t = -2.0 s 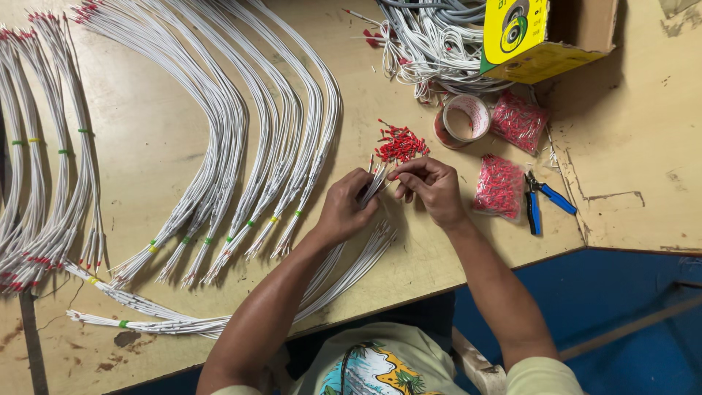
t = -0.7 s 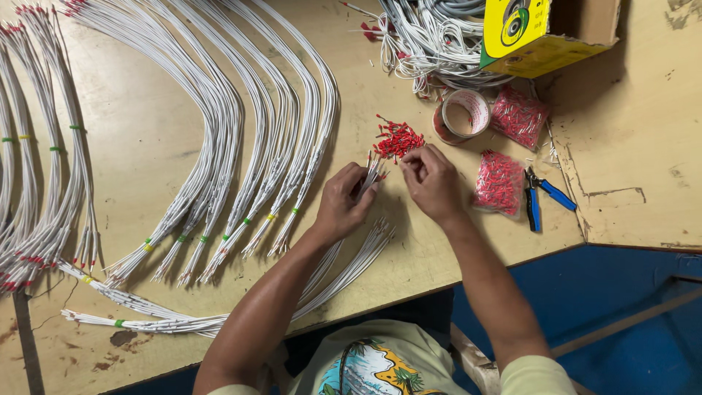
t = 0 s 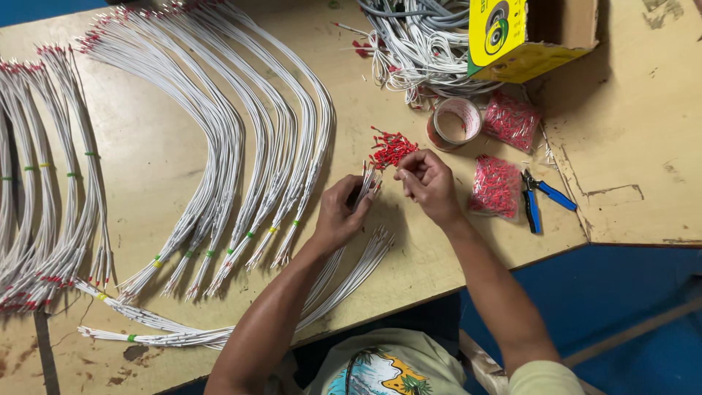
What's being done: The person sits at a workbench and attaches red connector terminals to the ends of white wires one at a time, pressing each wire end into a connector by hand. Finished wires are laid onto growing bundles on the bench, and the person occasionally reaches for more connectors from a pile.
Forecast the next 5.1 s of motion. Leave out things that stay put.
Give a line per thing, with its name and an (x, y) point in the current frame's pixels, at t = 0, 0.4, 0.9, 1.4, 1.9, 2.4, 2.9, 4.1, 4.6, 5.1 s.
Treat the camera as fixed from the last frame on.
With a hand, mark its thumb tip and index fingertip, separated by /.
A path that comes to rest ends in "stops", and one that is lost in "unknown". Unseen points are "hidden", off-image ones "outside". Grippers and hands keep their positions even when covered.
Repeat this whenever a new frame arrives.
right hand: (399, 172)/(400, 165) (400, 171)/(400, 167) (394, 177)/(396, 171) (422, 166)/(427, 162) (423, 171)/(435, 167) (422, 167)/(429, 165) (400, 174)/(398, 167) (420, 165)/(420, 160) (428, 170)/(436, 169) (488, 104)/(493, 108)

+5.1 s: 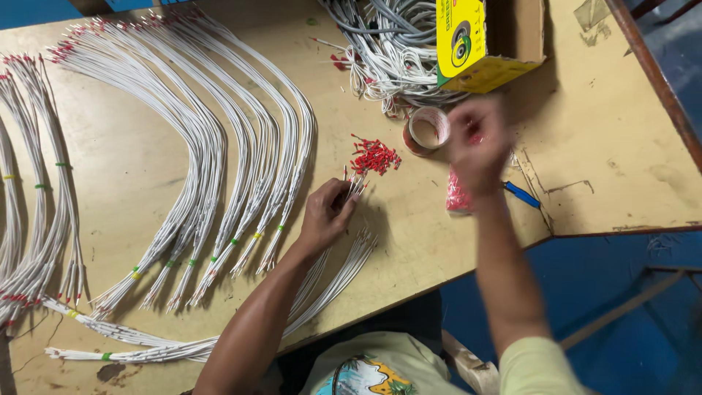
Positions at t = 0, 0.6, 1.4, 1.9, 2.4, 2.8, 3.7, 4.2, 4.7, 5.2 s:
red connector terminal: hidden hidden (380, 171) (368, 175) (365, 177) hidden hidden hidden hidden hidden
red connector terminal: hidden hidden hidden hidden hidden hidden hidden hidden (385, 168) (368, 172)
right hand: (457, 111)/(462, 115) (395, 171)/(404, 161) (381, 165)/(385, 160) (379, 167)/(378, 162) (377, 171)/(377, 166) (391, 162)/(389, 160) (380, 170)/(392, 167) (381, 165)/(389, 163) (383, 161)/(385, 157) (377, 166)/(376, 162)

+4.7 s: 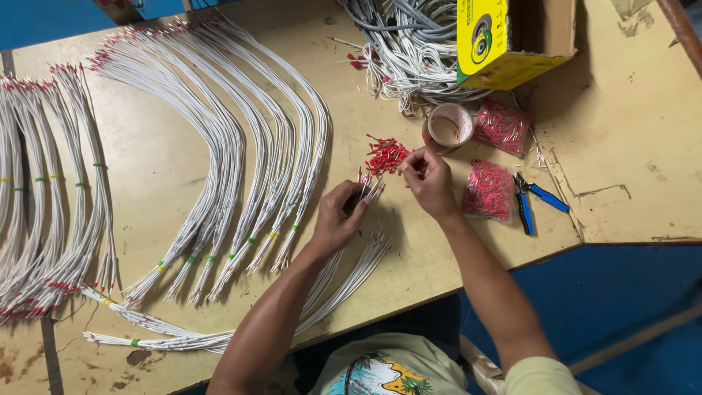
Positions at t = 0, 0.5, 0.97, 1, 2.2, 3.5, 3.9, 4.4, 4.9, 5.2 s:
red connector terminal: (400, 169) (383, 174) (382, 176) (381, 177) hidden hidden hidden hidden hidden hidden
red connector terminal: hidden hidden hidden hidden (404, 168) (382, 179) (382, 180) (378, 184) hidden hidden
right hand: (398, 162)/(401, 158) (393, 167)/(391, 163) (390, 171)/(389, 167) (389, 172)/(388, 168) (400, 167)/(406, 167) (394, 174)/(393, 170) (393, 174)/(393, 170) (389, 179)/(389, 174) (411, 168)/(414, 166) (419, 171)/(423, 167)

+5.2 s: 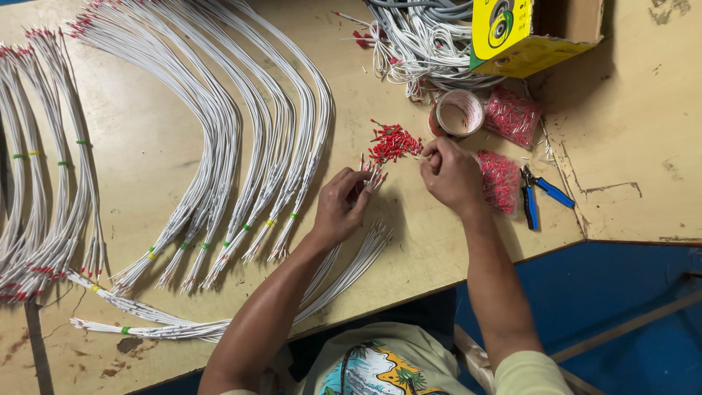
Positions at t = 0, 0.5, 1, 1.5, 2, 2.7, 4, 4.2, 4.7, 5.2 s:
white wire bundle with green tape: (218, 329) (218, 329) (217, 329) (216, 329) (218, 329) (316, 277) (268, 327) stops
left hand: (370, 186)/(370, 179) (371, 189)/(370, 180) (371, 194)/(377, 182) (372, 194)/(377, 182) (373, 191)/(373, 182) (364, 188)/(366, 179) (348, 187)/(352, 176) (273, 245)/(275, 234) (175, 351)/(175, 319) (184, 350)/(182, 331)
right hand: (423, 160)/(428, 156) (415, 162)/(422, 160) (398, 158)/(397, 154) (391, 165)/(389, 163) (421, 155)/(426, 153) (428, 139)/(432, 138) (427, 215)/(426, 209) (429, 214)/(429, 211) (428, 220)/(425, 216) (422, 226)/(418, 220)

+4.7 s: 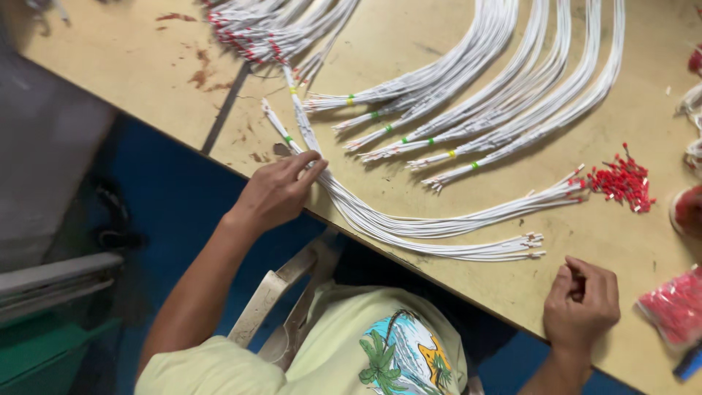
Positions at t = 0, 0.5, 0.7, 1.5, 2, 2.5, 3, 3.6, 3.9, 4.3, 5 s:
white wire bundle with green tape: (415, 227) (415, 227) (415, 227) (397, 234) (399, 239) (406, 244) (419, 253) (398, 244) (412, 252) (548, 235) (611, 93)
white wire bundle with yellow tape: (373, 230) (373, 230) (373, 230) (373, 230) (373, 230) (333, 214) (337, 211) (341, 212) (342, 215) (360, 220) (360, 220)
left hand: (301, 182)/(320, 160) (306, 186)/(315, 172) (306, 189)/(313, 175) (303, 195)/(305, 187) (299, 206)/(307, 199) (305, 205)/(310, 197) (315, 188)/(326, 175) (486, 261)/(503, 234) (492, 266)/(497, 255) (419, 174)/(423, 181) outside
right hand: (568, 269)/(569, 264) (562, 270)/(566, 263) (560, 270)/(565, 263) (544, 276)/(544, 272) (418, 278)/(395, 248) (468, 248)/(454, 231) (467, 245)/(446, 248) (435, 259)/(430, 250) (431, 264)/(431, 249) (529, 280)/(531, 274) (517, 277)/(518, 275)

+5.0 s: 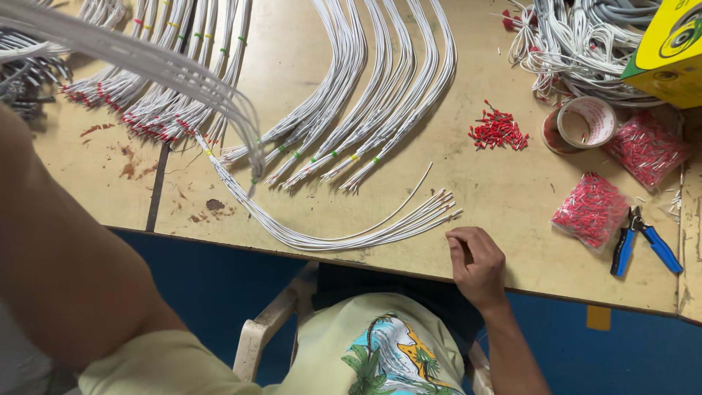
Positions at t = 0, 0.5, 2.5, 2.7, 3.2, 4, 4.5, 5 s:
white wire bundle with green tape: (181, 75) (250, 46) (477, 50) (465, 44) (462, 45) (466, 54) stops
white wire bundle with yellow tape: (296, 240) (296, 240) (296, 240) (296, 240) (296, 240) (296, 240) (289, 244) (275, 258)
left hand: (21, 36)/(61, 54) outside/(57, 1) outside outside outside (417, 188)/(421, 164) (382, 277)/(389, 242) (378, 265)/(379, 252)
right hand: (452, 237)/(452, 235) (452, 237)/(451, 235) (451, 243)/(452, 236) (451, 245)/(453, 237) (450, 244)/(454, 238) (454, 239)/(455, 235) (456, 240)/(460, 225) (469, 238)/(468, 217)

